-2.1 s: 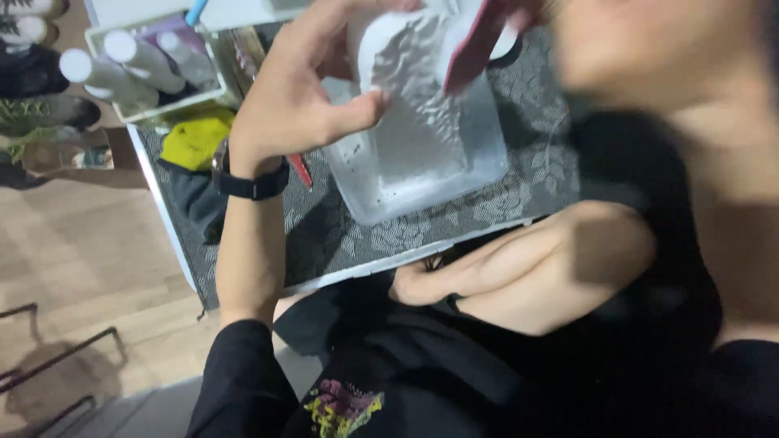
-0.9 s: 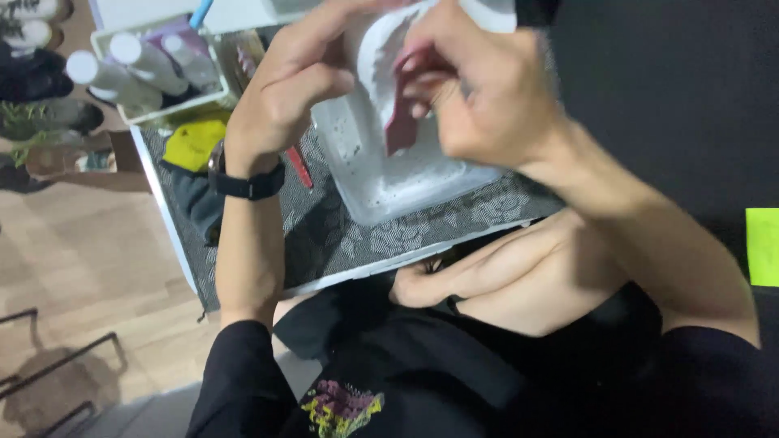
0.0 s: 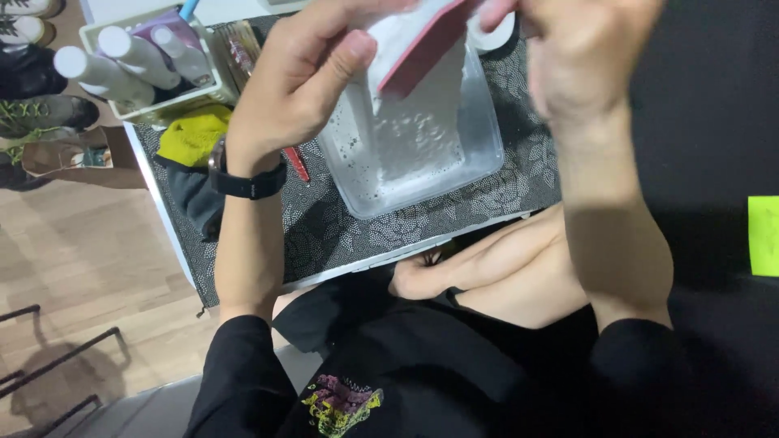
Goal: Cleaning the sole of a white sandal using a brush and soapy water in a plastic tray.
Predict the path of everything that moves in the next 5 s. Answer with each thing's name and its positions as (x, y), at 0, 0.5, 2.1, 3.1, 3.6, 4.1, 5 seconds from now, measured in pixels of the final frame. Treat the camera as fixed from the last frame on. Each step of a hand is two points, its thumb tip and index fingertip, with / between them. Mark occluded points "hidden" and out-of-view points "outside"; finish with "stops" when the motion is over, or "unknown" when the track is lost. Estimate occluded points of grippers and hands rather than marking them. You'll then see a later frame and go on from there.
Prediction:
white sandal: (414, 100) (410, 88) (403, 80) (406, 82) (420, 86) hidden hidden
pink scrub brush: (426, 58) (409, 74) (468, 122) (435, 115) (456, 51) (425, 153) (395, 148)
left hand: (370, 44)/(398, 9) (358, 32)/(374, 22) (373, 64)/(368, 3) (381, 67)/(374, 6) (383, 52)/(369, 12) unknown

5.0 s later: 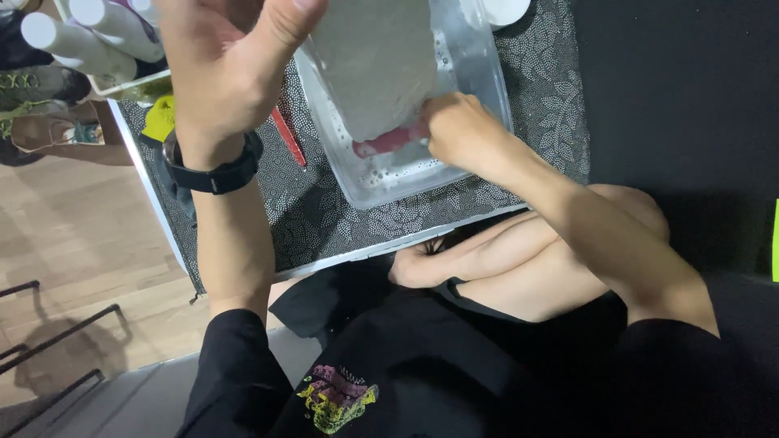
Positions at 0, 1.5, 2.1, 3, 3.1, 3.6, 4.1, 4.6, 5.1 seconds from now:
pink scrub brush: (396, 139) (423, 24) (460, 24) outside (409, 9) (430, 88) (418, 146) (440, 65) (446, 13)
right hand: (442, 132)/(424, 130) (440, 11)/(456, 9) (477, 14)/(495, 21) outside/(480, 7) outside/(451, 11) (463, 66)/(458, 90) (439, 117)/(447, 130) (466, 42)/(474, 61) outside/(494, 10)

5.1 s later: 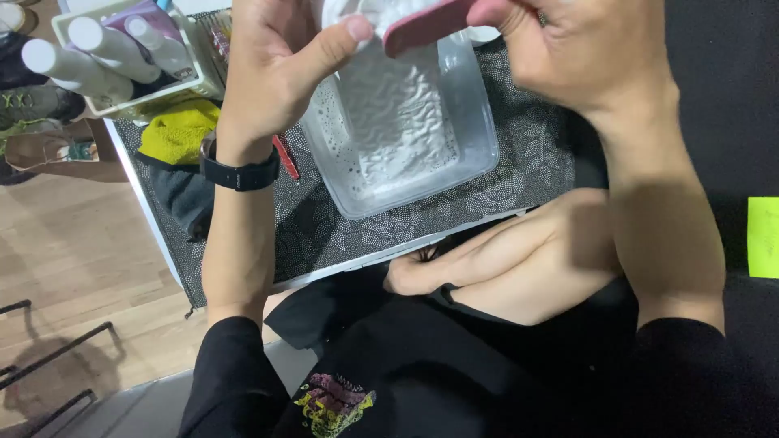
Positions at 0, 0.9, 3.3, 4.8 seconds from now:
white sandal: (396, 88) (401, 88) hidden (374, 88)
pink scrub brush: (438, 22) hidden (439, 120) (477, 106)

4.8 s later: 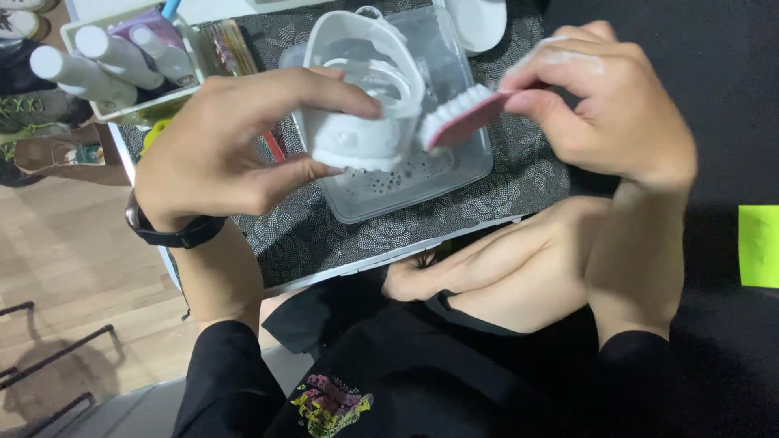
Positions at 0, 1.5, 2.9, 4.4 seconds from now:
white sandal: (363, 103) (408, 143) (412, 167) (386, 176)
pink scrub brush: (469, 118) (432, 67) (442, 152) (425, 201)
left hand: (323, 180)/(358, 113) (405, 230)/(435, 183) (382, 110)/(376, 74) (350, 124)/(368, 95)
right hand: (514, 102)/(503, 97) (456, 86)/(457, 67) (472, 163)/(456, 154) (466, 222)/(464, 218)

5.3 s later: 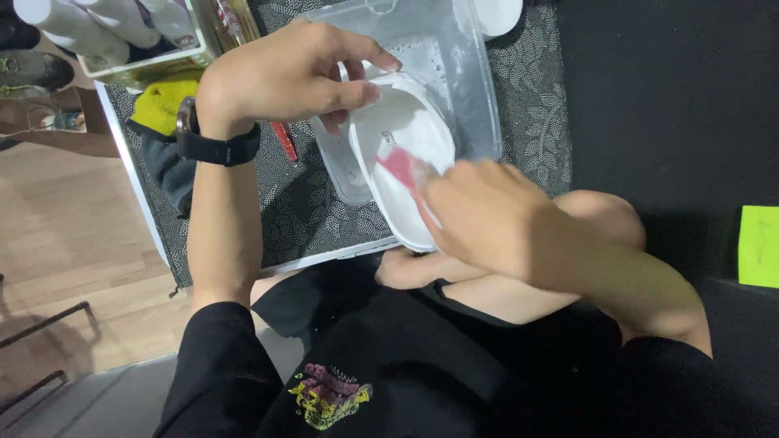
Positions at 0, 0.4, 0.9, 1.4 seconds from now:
white sandal: (399, 148) (406, 154) (394, 127) (409, 154)
pink scrub brush: (404, 168) (444, 214) (384, 133) (434, 207)
right hand: (435, 201)/(446, 183) (473, 243)/(447, 192) (406, 210)/(422, 182) (468, 237)/(482, 206)

